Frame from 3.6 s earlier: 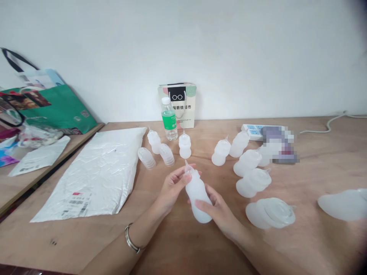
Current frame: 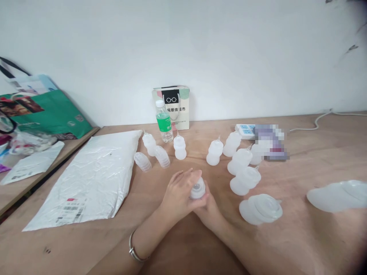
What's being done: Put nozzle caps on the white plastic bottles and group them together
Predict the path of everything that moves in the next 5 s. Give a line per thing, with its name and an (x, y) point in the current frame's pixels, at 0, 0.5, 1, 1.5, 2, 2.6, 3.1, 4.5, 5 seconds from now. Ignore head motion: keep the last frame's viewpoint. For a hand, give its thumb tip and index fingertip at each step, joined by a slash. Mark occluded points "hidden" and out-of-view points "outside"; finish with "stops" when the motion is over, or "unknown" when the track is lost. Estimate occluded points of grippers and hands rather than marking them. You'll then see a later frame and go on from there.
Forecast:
white plastic bottle: (198, 191) (193, 182) (198, 138) (197, 141) stops
white plastic bottle: (179, 147) (179, 147) (179, 147) (179, 147) (179, 147) (184, 164) (189, 183) (187, 181) (183, 139)
clear plastic cap: (197, 186) (192, 171) (199, 124) (198, 129) stops
clear plastic cap: hidden hidden hidden hidden (136, 159) (121, 144) (186, 176) (186, 174) (182, 128)
left hand: (204, 193)/(202, 172) (197, 182)/(197, 158) (201, 139)/(201, 117) (191, 114)/(188, 112) (142, 156)/(138, 144) (132, 147)/(123, 135) (190, 181)/(194, 166) (193, 187)/(189, 176) (188, 139)/(180, 126)

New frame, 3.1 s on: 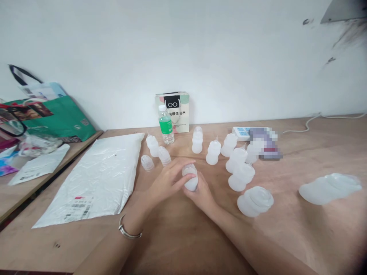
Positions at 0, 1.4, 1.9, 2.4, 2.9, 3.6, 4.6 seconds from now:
white plastic bottle: (190, 180) (191, 177) (186, 139) stops
white plastic bottle: (153, 145) (153, 145) (153, 145) (153, 145) (145, 136) (192, 177) (193, 179)
clear plastic cap: (189, 170) (188, 170) (183, 130) stops
clear plastic cap: hidden hidden hidden hidden hidden (146, 159) (191, 169)
left hand: (192, 176)/(195, 163) (195, 182)/(191, 172) (189, 140)/(181, 129) (160, 120)/(152, 120) (146, 132)/(138, 130) (156, 155)/(153, 148) (193, 175)/(197, 160)

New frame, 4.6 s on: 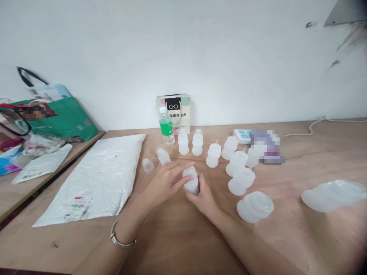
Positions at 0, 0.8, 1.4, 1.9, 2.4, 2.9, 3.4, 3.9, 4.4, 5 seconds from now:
white plastic bottle: (191, 182) (188, 178) (188, 152) stops
white plastic bottle: (213, 155) (213, 155) (213, 155) (213, 155) (207, 161) (193, 180) (189, 185) stops
clear plastic cap: (189, 173) (187, 167) (188, 141) stops
clear plastic cap: hidden hidden hidden hidden hidden hidden (154, 144) (186, 175) (190, 179) (189, 180)
left hand: (191, 178)/(195, 163) (189, 177)/(189, 156) (193, 148)/(188, 133) (212, 151)/(214, 149) (211, 160)/(208, 145) (176, 159)/(173, 151) (160, 146)/(155, 140) (188, 181)/(193, 163) (186, 180)/(197, 168) (191, 189)/(196, 168)
right hand: (186, 189)/(190, 179) (185, 188)/(192, 174) (188, 187)/(188, 182) (188, 188)/(185, 184) (205, 185)/(207, 184) (189, 187)/(194, 174) (185, 193)/(190, 179) (184, 195)/(188, 180) (185, 195)/(187, 181) (185, 194)/(189, 175)

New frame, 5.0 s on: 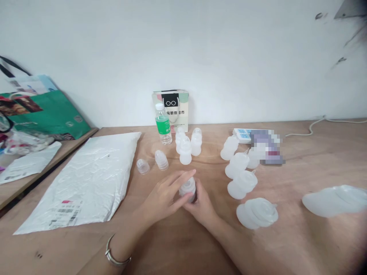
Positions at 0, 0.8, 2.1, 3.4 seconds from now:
white plastic bottle: (189, 191) (203, 152) (201, 154) (201, 154)
white plastic bottle: (229, 147) (229, 147) (193, 189) (190, 191)
clear plastic cap: (188, 184) (205, 141) stops
clear plastic cap: hidden hidden (140, 166) (179, 175)
left hand: (189, 195)/(195, 172) (209, 150)/(206, 134) (197, 200)/(198, 180) (180, 181)/(184, 164)
right hand: (182, 198)/(187, 178) (192, 214)/(195, 203) (186, 200)/(193, 181) (183, 201)/(187, 182)

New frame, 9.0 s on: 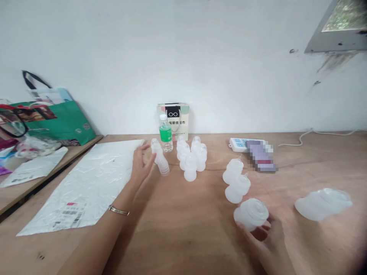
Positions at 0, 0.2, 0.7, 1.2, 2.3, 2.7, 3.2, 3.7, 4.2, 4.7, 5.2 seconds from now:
white plastic bottle: (251, 215) (251, 215) (244, 219) hidden (205, 207) (209, 203) (208, 169) (206, 170) stops
white plastic bottle: (237, 189) (237, 189) (237, 189) (237, 189) (237, 189) (237, 189) (237, 189) (239, 191) (211, 192) (206, 194) (205, 202)
clear plastic cap: (162, 162) (162, 160) (162, 163) (151, 158) (187, 190) (193, 186) (210, 157) stops
clear plastic cap: hidden hidden hidden hidden (164, 165) (164, 165) (164, 165) (164, 165) (164, 165) (176, 171) (183, 186)
left hand: (154, 153)/(149, 145) (163, 163)/(160, 157) (163, 163)/(165, 160) (160, 158)/(160, 152) (196, 198)/(196, 186) (199, 199)/(200, 173) (212, 167)/(213, 158) (213, 165)/(209, 151) (168, 165)/(166, 157) (177, 175)/(178, 162) (188, 190)/(187, 178)
right hand: (240, 218)/(250, 207) (241, 219)/(245, 213) (224, 218)/(227, 206) unknown

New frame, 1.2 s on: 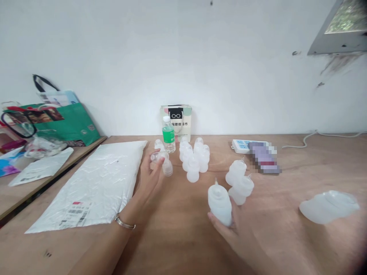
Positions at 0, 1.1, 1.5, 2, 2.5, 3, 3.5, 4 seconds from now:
white plastic bottle: hidden (209, 207) (213, 203) (212, 170) (210, 171) stops
white plastic bottle: (241, 190) (241, 190) (241, 190) (241, 190) (243, 192) (215, 193) (210, 195) (209, 203)
clear plastic cap: (156, 158) (191, 190) (198, 186) (214, 158) stops
clear plastic cap: hidden (168, 166) (168, 166) (168, 166) (168, 166) (168, 165) (180, 171) (188, 186)
left hand: (165, 158)/(164, 152) (200, 198)/(200, 186) (204, 199)/(204, 173) (215, 168)/(217, 159) (217, 166)/(213, 152) (171, 165)/(169, 157) (182, 175)/(182, 163) (192, 190)/(191, 178)

